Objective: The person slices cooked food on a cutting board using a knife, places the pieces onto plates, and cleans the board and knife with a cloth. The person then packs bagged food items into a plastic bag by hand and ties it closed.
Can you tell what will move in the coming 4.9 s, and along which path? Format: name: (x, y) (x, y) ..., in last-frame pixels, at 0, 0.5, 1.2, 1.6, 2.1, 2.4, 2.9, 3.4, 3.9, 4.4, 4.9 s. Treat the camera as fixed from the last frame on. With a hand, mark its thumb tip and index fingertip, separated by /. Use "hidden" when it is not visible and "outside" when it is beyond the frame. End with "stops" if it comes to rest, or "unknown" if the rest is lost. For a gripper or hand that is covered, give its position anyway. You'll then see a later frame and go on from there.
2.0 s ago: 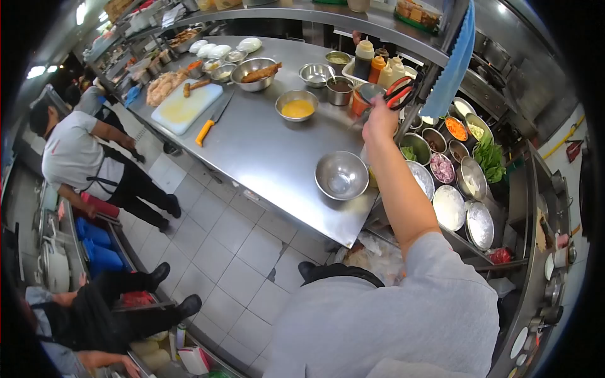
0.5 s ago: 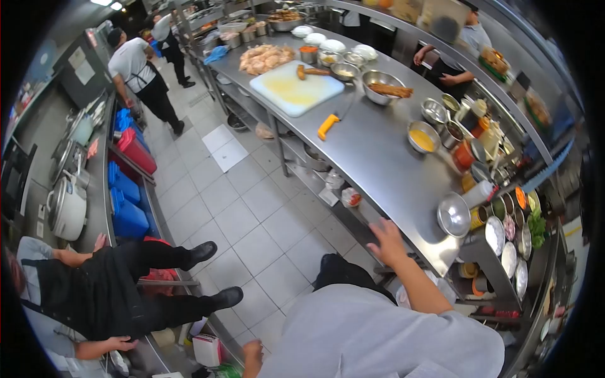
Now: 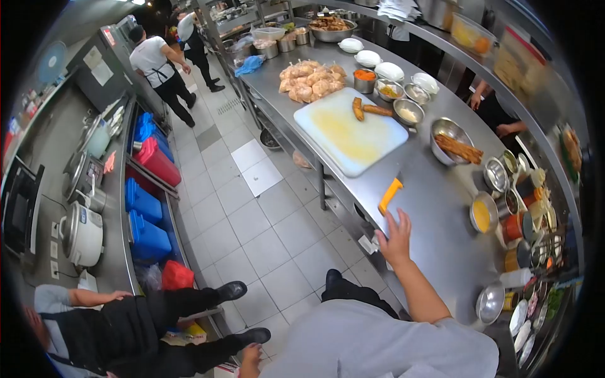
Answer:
blue cloth: (250, 65) (250, 65) (250, 65) (253, 65) (275, 70) (334, 68) (326, 141) (381, 155) (305, 113) (312, 106) (305, 71)
long knife with orange handle: (401, 178) (401, 178) (401, 178) (401, 178) (401, 178) (401, 178) (401, 178) (401, 178) (404, 176) (341, 112) (304, 85)
left hand: (263, 343)/(259, 335) (249, 299)/(246, 299) (222, 120)/(217, 118) (251, 68)/(249, 59) (275, 59)/(277, 59) (329, 56)/(333, 51) (329, 131)/(338, 128) (376, 151)/(384, 152) (297, 110)/(303, 107) (298, 86)/(310, 87) (294, 62)/(297, 58)
right hand: (379, 231)/(388, 211) (297, 160)/(296, 142) (297, 105)/(299, 102) (308, 115)/(310, 112) (275, 165)/(279, 168) (287, 187)/(292, 191) (235, 298)/(234, 304) (353, 218)/(361, 219) (383, 187)/(396, 189) (314, 129)/(326, 128) (289, 96)/(298, 92)

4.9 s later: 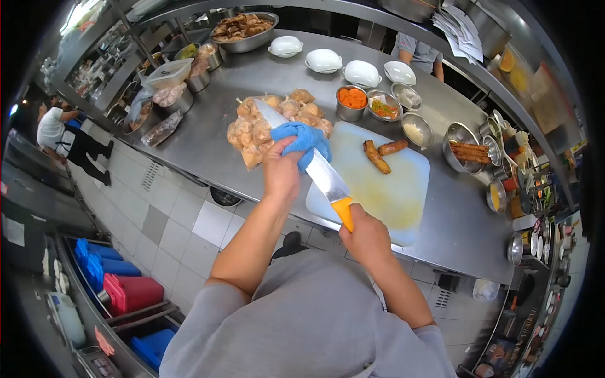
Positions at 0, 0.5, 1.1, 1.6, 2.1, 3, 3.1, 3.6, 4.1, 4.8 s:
blue cloth: (302, 141) (246, 111) (220, 114) stops
long knife with orange handle: (319, 170) (288, 158) (411, 237) (399, 265) (429, 271) (441, 238) (432, 237) (428, 219) (431, 231) (413, 189)
white square plate: hidden hidden hidden hidden (356, 118) (450, 212) stops
reddish-brown cooked meat piece: (392, 147) (392, 147) (392, 147) (392, 147) (392, 147) (410, 159) (415, 184) (412, 198) stops
left hand: (308, 151)/(307, 139) (244, 111)/(240, 102) outside outside (369, 106)/(362, 92) (407, 163)/(413, 155) (409, 181)/(418, 175) (412, 200)/(418, 195) (412, 198)/(419, 196) (414, 195)/(418, 191)
right hand: (344, 225)/(354, 214) (312, 204)/(321, 190) (381, 280)/(391, 279) (370, 300)/(379, 302) (401, 299)/(406, 302) (440, 273)/(444, 270) (434, 266)/(440, 263) (434, 261)/(442, 245) (439, 276)/(444, 256) (424, 234)/(426, 212)

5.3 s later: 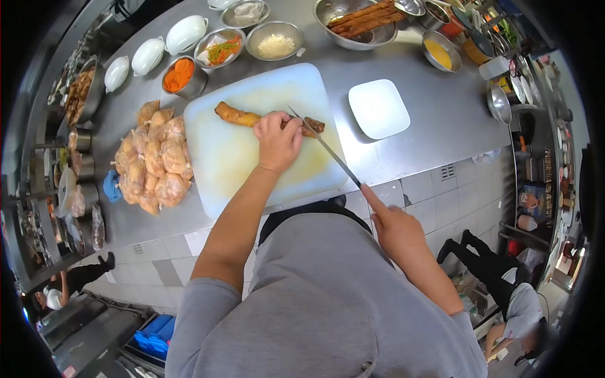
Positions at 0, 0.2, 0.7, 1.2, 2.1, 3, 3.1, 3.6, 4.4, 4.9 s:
long knife with orange handle: (335, 156) (337, 159) (316, 138) (279, 109) (288, 122) (309, 135) (308, 134) (306, 134) (311, 157) (282, 108)
reddish-brown cooked meat piece: (307, 127) (306, 126) (303, 125) (271, 115) (264, 122) (298, 124) (300, 124) (301, 123) (297, 123) (288, 123)
left hand: (299, 129)/(301, 122) (298, 128)/(300, 122) (292, 130)/(294, 122) (273, 130)/(268, 116) (107, 175)/(102, 175) (285, 129)/(282, 111) (285, 128)/(285, 115) (284, 127)/(286, 118) (277, 125)/(277, 117) (251, 125)/(249, 105)
right hand: (374, 215)/(365, 183) (376, 215)/(364, 182) (355, 196)/(343, 161) (313, 160)/(299, 129) (312, 180)/(307, 147) (343, 194)/(338, 164) (343, 194)/(336, 163) (342, 190)/(328, 156) (347, 221)/(339, 184) (310, 163)/(302, 128)

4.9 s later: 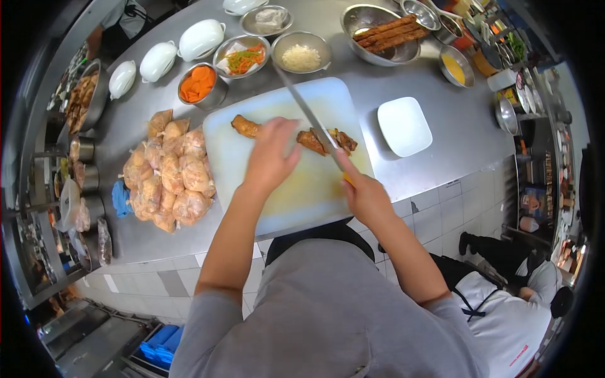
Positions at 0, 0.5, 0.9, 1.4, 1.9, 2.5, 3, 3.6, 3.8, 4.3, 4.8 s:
blue cloth: (121, 198) (123, 191) (120, 203) (127, 213) stops
long knife with orange handle: (317, 126) (372, 170) (343, 154) (341, 179) (305, 125) (306, 137) (329, 116) (322, 105) stops
reddish-brown cooked meat piece: (321, 142) (321, 142) (321, 142) (331, 141) (329, 140) (328, 141) (329, 144) (329, 145) (328, 145) (406, 134) (414, 128)
left hand: (290, 144)/(289, 124) (122, 198)/(116, 195) (133, 195)/(123, 192) (309, 146)/(311, 135) (305, 146)/(307, 138) (302, 144)/(303, 139) (307, 157)/(308, 127) (313, 158)/(331, 128) (318, 152)/(333, 128) (395, 131)/(407, 121) (398, 134)/(402, 113)
right hand: (347, 183)/(341, 149) (383, 220)/(387, 195) (363, 216)/(365, 189) (370, 243)/(368, 212) (331, 185)/(328, 152) (339, 202)/(332, 171) (371, 138)/(350, 121) (330, 158)/(337, 131) (333, 157)/(339, 136) (402, 145)/(411, 127) (434, 141)/(437, 137)

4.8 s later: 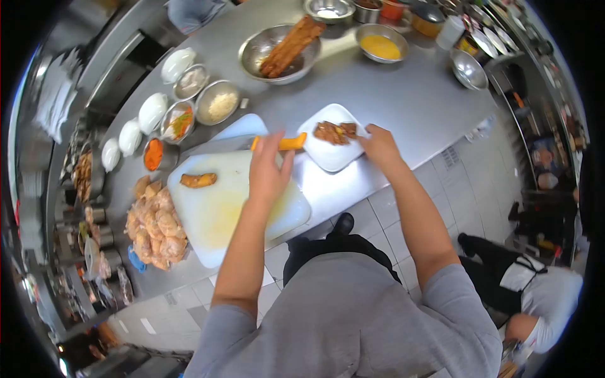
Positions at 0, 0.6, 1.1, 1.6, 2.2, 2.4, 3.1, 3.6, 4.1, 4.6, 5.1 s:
long knife with orange handle: (244, 144) (244, 144) (230, 154) (254, 163) (297, 180) (341, 185) (353, 167) (287, 193) (271, 193) (245, 171) (263, 196)
white square plate: (333, 138) (392, 119) stops
white square plate: hidden hidden hidden hidden hidden (31, 220) (330, 136) stops
reddish-brown cooked meat piece: (335, 132) (393, 117) stops
golden-brown cooked meat piece: (199, 180) (198, 180) (230, 190) (226, 188) (226, 188) (226, 188) (231, 190) (248, 181) stops
left hand: (291, 152)/(285, 131) (192, 206)/(183, 187) (199, 203)/(197, 188) (23, 205)/(22, 209) unknown
right hand: (361, 137)/(366, 131) (347, 148)/(346, 129) (277, 179)/(261, 162) (299, 199)/(284, 178) (326, 224)/(335, 219) (356, 231)/(365, 224) (382, 220)/(388, 210) (320, 234)/(317, 210) (312, 246)/(297, 220) (286, 217)/(271, 193) (302, 240)/(286, 214)

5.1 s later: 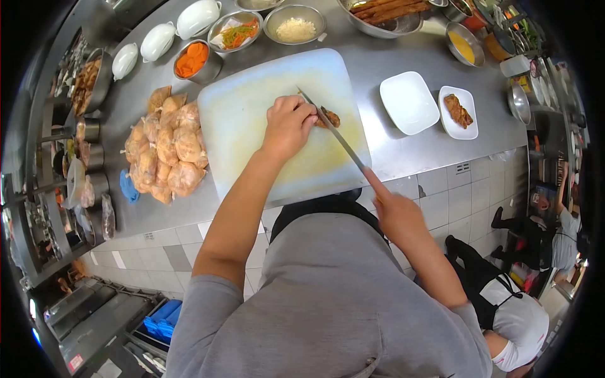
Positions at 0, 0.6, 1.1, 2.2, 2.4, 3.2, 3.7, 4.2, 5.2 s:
long knife with orange handle: (340, 138) (339, 145) (291, 98) (325, 141) (324, 140) (279, 102) (319, 148) (266, 96) (263, 147)
golden-brown cooked meat piece: (322, 117) (316, 116) (302, 117) (312, 115) (311, 114) (303, 115) (299, 115) (305, 115) (296, 112)
left hand: (313, 117)/(312, 110) (301, 115)/(302, 110) (109, 172)/(97, 175) (291, 114)/(292, 107) (291, 115)/(292, 108) (281, 115)/(281, 109) (279, 121)/(278, 115) (281, 121)/(277, 111) (149, 142)/(135, 131)
right hand: (375, 199)/(368, 166) (376, 205)/(366, 170) (331, 152)/(317, 120) (367, 206)/(357, 172) (363, 201)/(352, 166) (327, 161)/(314, 130) (364, 208)/(352, 172) (306, 142)/(295, 108) (302, 147)/(307, 115)

